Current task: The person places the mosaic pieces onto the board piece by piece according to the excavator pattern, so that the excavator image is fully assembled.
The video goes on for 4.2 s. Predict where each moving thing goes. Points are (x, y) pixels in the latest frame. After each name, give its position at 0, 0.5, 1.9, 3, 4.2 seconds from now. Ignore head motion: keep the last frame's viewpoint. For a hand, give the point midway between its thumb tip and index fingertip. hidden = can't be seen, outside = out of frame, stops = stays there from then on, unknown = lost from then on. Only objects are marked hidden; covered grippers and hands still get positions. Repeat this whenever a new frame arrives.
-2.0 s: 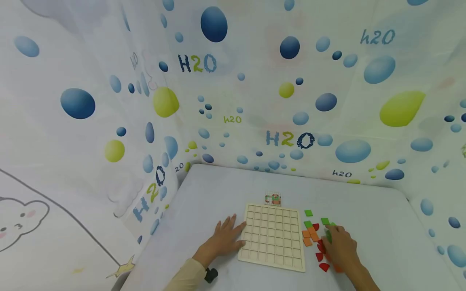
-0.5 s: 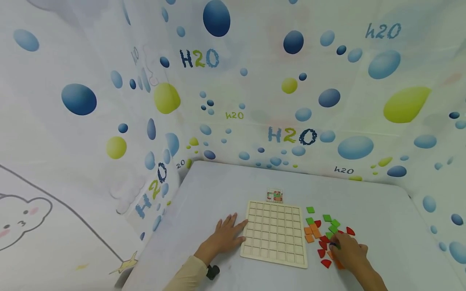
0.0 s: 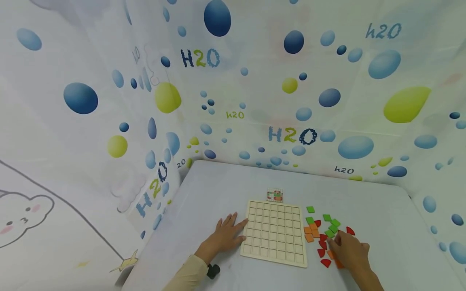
small dark blue mosaic piece: (332, 241) (332, 241) (305, 226) (298, 223) (297, 222)
right hand: (327, 245) (325, 244) (298, 228) (290, 224) (289, 224)

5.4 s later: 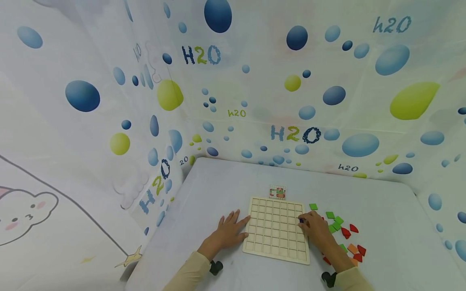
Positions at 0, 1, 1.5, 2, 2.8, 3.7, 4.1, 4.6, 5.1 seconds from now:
green square mosaic piece: (314, 207) (314, 207) (314, 207) (313, 207) (314, 208) (304, 222) (300, 228) stops
right hand: (293, 221) (296, 220) (317, 216) (310, 208) (309, 209) (299, 223) (295, 229) (294, 232) (304, 222)

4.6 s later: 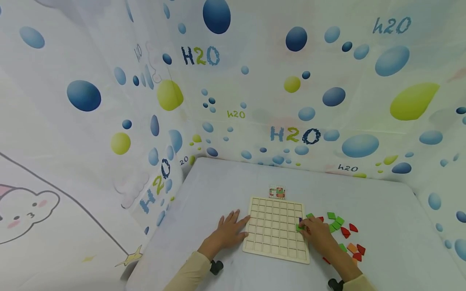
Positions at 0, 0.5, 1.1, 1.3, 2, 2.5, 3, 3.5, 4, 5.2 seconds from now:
red quarter-circle mosaic piece: (321, 219) hidden hidden hidden (322, 219) (324, 218) (323, 217) (317, 221) (303, 234) (299, 238)
right hand: (293, 231) (303, 222) (306, 218) (307, 216) (317, 219) (318, 218) (317, 219) (309, 223) (295, 240) (291, 241)

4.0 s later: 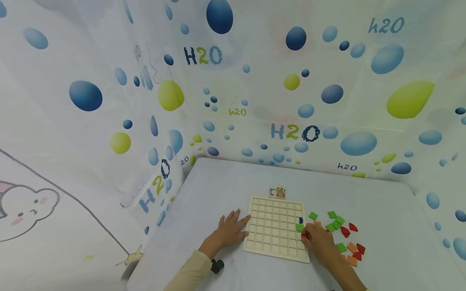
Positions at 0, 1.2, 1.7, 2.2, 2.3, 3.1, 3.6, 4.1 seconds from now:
right hand: (296, 238) (292, 239) (313, 231) (320, 235) (321, 236) (322, 235) (321, 235) (324, 238)

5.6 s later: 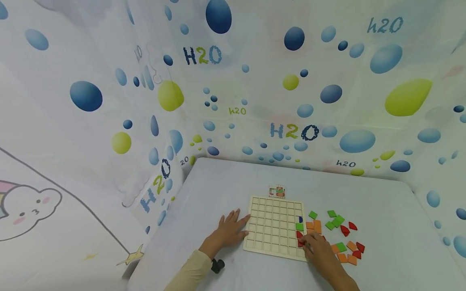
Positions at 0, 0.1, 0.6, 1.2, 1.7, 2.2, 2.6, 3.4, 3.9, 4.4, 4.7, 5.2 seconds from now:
red quarter-circle mosaic piece: (352, 226) (352, 226) (352, 226) (352, 226) (353, 226) (353, 225) (353, 221) (317, 206) (292, 210) stops
right hand: (295, 246) (295, 246) (295, 246) (311, 222) (341, 218) (348, 226) (348, 220) (311, 207) (285, 212) (284, 213) (284, 214) (295, 210)

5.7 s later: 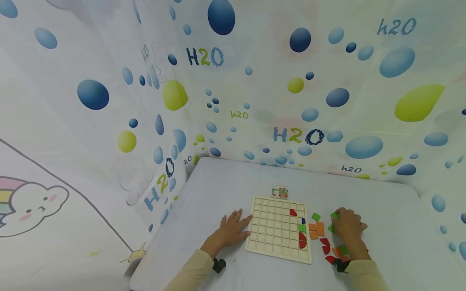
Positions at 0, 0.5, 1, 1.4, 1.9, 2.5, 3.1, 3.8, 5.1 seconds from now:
green square mosaic piece: (335, 215) (332, 214) (323, 209) (304, 214) (293, 219) stops
green square mosaic piece: (343, 222) (343, 222) (343, 222) (343, 222) (343, 222) (343, 222) (343, 222) (343, 221) (327, 214)
right hand: (329, 216) (326, 214) (317, 209) (297, 213) (288, 222) (289, 214) (292, 213) (338, 221) (321, 214)

